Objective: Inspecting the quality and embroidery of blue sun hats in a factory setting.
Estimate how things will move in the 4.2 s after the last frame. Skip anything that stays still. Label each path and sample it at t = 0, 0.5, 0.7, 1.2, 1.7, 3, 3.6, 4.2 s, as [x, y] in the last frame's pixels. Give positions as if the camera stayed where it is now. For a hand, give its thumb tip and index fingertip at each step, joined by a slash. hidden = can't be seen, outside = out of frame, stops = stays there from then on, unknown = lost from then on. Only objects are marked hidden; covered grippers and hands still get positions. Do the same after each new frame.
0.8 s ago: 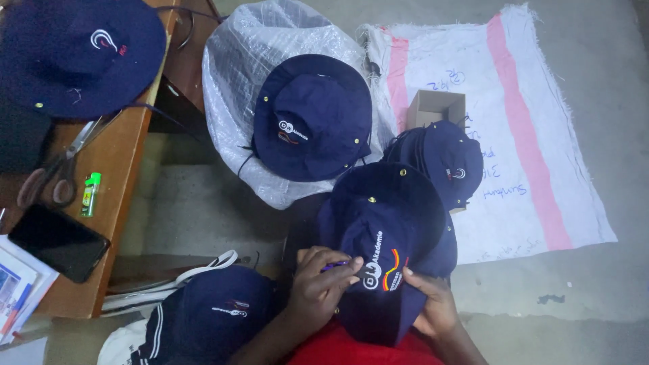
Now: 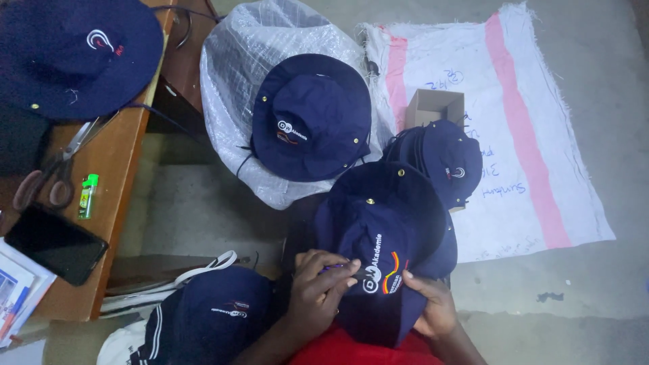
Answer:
small purple thread snips: [338, 267] [339, 268] [339, 268] [338, 269] [339, 268] [337, 266] [340, 273] [357, 295]
left hand: [354, 276]/[359, 264] [354, 278]/[359, 263] [354, 277]/[361, 264] [354, 279]/[362, 266] [353, 281]/[361, 265] [354, 273]/[359, 263] [358, 279]/[357, 263] [369, 295]/[365, 275]
right hand: [403, 273]/[388, 251] [405, 276]/[391, 250] [404, 275]/[391, 254] [403, 276]/[403, 243] [404, 276]/[397, 245] [403, 280]/[391, 254] [407, 281]/[402, 249] [412, 277]/[395, 260]

